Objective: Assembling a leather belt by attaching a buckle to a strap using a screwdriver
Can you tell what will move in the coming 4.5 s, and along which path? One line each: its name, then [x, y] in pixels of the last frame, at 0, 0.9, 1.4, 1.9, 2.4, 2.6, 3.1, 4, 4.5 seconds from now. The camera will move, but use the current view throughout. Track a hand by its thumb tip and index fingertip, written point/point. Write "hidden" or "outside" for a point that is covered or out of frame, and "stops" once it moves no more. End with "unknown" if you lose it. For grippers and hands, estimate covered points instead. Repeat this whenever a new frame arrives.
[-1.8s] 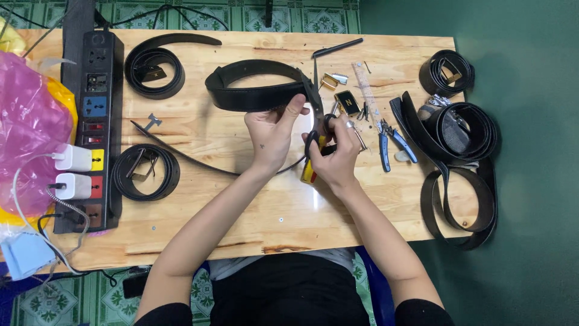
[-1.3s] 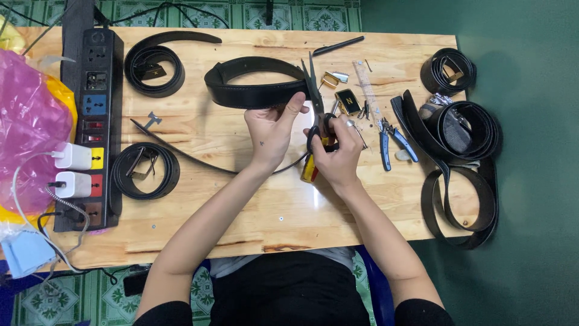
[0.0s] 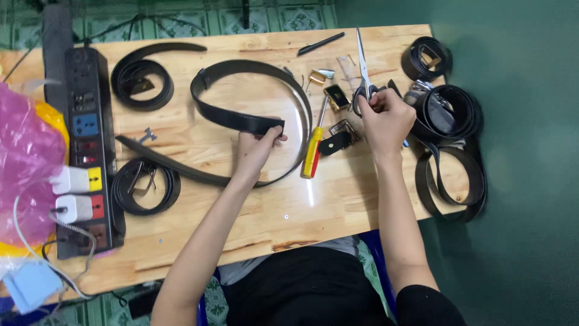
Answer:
long black leather belt strap: [233, 120] [230, 122] [229, 124] [234, 124] [242, 125] stops
black-handled scissors: [365, 80] [379, 108] stops
short black leather tab with holes: [334, 143] [335, 148] [322, 111] [313, 118] [316, 124] stops
left hand: [282, 127]/[283, 130] [277, 123]/[278, 126] [274, 122]/[277, 124] [280, 121]/[273, 117] [288, 125]/[280, 112] [291, 128]/[282, 110] stops
right hand: [363, 98]/[372, 104] [331, 161]/[333, 142] [311, 121]/[317, 96] [309, 117]/[311, 105] [310, 121]/[310, 112] [310, 121]/[308, 113] stops

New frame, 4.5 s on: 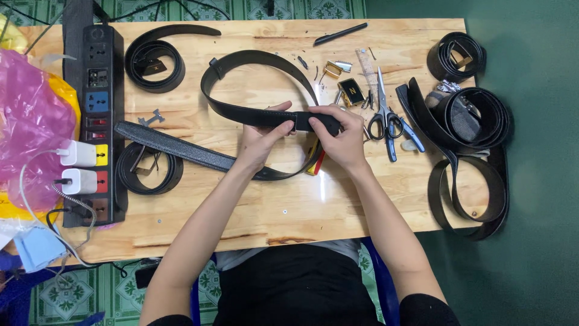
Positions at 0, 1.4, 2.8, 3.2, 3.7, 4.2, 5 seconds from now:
short black leather tab with holes: [318, 122] [299, 106] [293, 121] [301, 126] [297, 128] [298, 127] [304, 128]
left hand: [295, 124]/[289, 102] [280, 111]/[274, 98] [288, 119]/[277, 106] [294, 122]/[284, 108] stops
right hand: [310, 118]/[306, 109] [353, 134]/[349, 132] [294, 113]/[291, 113] [294, 118]/[294, 115] [297, 119]/[302, 117] [300, 121]/[303, 118] [297, 125]/[296, 106]

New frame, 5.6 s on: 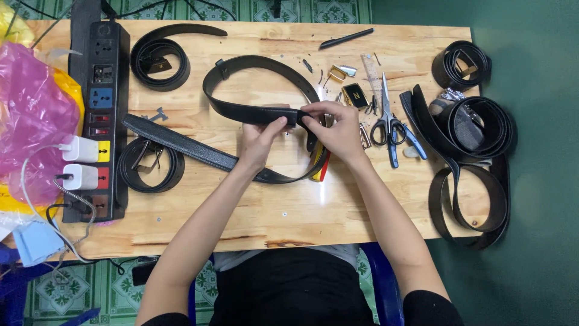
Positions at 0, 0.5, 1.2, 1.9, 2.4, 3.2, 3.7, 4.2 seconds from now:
left hand: [289, 116]/[286, 110] [294, 122]/[289, 119] [296, 125]/[293, 118] [298, 125]/[292, 117] [302, 127]/[300, 121] [295, 124]/[292, 116] [296, 122]/[292, 114] [287, 118]/[284, 109]
right hand: [305, 119]/[302, 110] [309, 119]/[301, 111] [311, 122]/[302, 99] [300, 134]/[300, 102] [301, 134]/[302, 108] [301, 135]/[298, 105] [301, 126]/[301, 92] [298, 130]/[294, 94]

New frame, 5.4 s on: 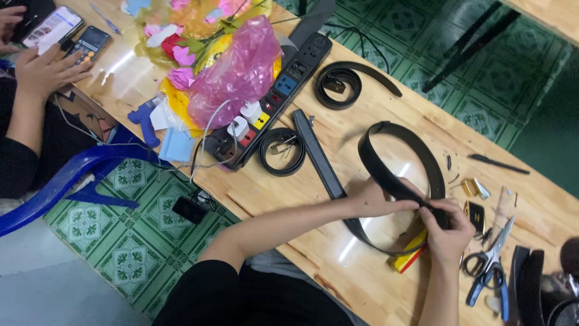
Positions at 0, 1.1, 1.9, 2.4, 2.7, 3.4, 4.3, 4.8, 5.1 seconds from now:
long black leather belt strap: [380, 174] [370, 163] [375, 167] [387, 169] [388, 166] [390, 169] [390, 165] [385, 164] [387, 169]
short black leather tab with holes: [435, 214] [422, 203] [431, 200] [445, 208] [446, 206] [446, 208] [443, 201] [440, 205] [438, 214]
left hand: [421, 204]/[426, 193] [407, 193]/[403, 183] [417, 197]/[413, 184] [430, 204]/[426, 191] [429, 201]/[425, 189] [430, 203]/[426, 192] [429, 199]/[423, 192] [419, 191]/[415, 188] [422, 200]/[413, 204]
right hand: [420, 206]/[431, 201] [440, 208]/[440, 204] [569, 299]/[570, 296] [487, 286]/[524, 275] [523, 283]/[537, 281] [512, 268]/[517, 267] [499, 250]/[504, 251] [477, 240]/[479, 242] [482, 251]/[478, 248]

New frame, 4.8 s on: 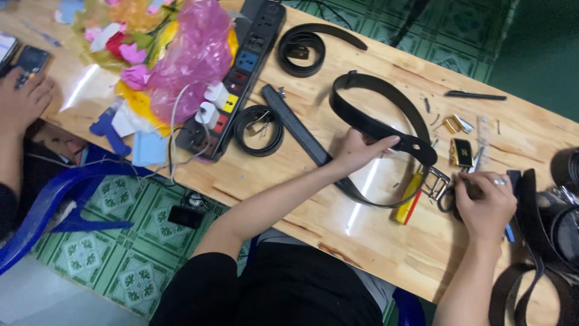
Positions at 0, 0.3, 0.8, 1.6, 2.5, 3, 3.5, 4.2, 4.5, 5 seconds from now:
long black leather belt strap: [358, 120] [361, 123] [361, 124] [371, 127] [373, 127] [378, 129] [381, 135] [379, 138] [378, 139] [374, 140]
short black leather tab with holes: [417, 148] [417, 155] [417, 158] [429, 163] [434, 162] [436, 174] [435, 174] [426, 174] stops
left hand: [395, 138]/[392, 137] [399, 144]/[392, 152] [399, 147]/[393, 150] [412, 151]/[410, 154] [417, 148]/[414, 153] [419, 157]/[417, 160] [417, 163]/[425, 155] [418, 169]/[429, 161] [417, 171]/[426, 159] [418, 173]/[424, 163]
right hand: [459, 174]/[461, 175] [466, 184]/[462, 182] [479, 183]/[475, 173] [461, 173]/[467, 180] [514, 188]/[512, 181] [498, 179]/[494, 177] [441, 186]/[444, 179] [430, 175]/[436, 172] [425, 179]/[435, 172] [422, 181]/[433, 173]

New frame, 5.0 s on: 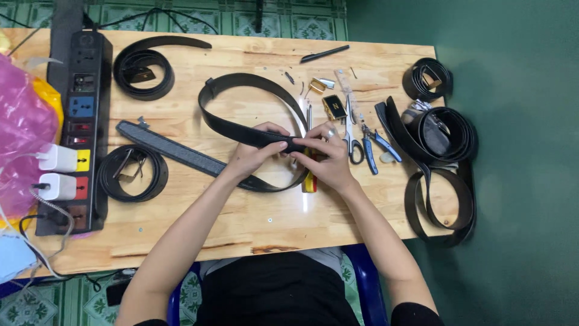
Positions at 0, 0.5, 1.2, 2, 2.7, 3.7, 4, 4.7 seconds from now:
short black leather tab with holes: [294, 145] [294, 145] [289, 138] [289, 132] [284, 127] stops
left hand: [289, 143]/[290, 132] [285, 143]/[287, 132] [285, 142]/[279, 124] [284, 134]/[275, 121] [279, 129]/[271, 120] stops
right hand: [291, 151]/[293, 140] [292, 151]/[293, 141] [300, 148]/[301, 138] [365, 118]/[366, 118] [383, 108]/[381, 106] [311, 112]/[304, 102] stops

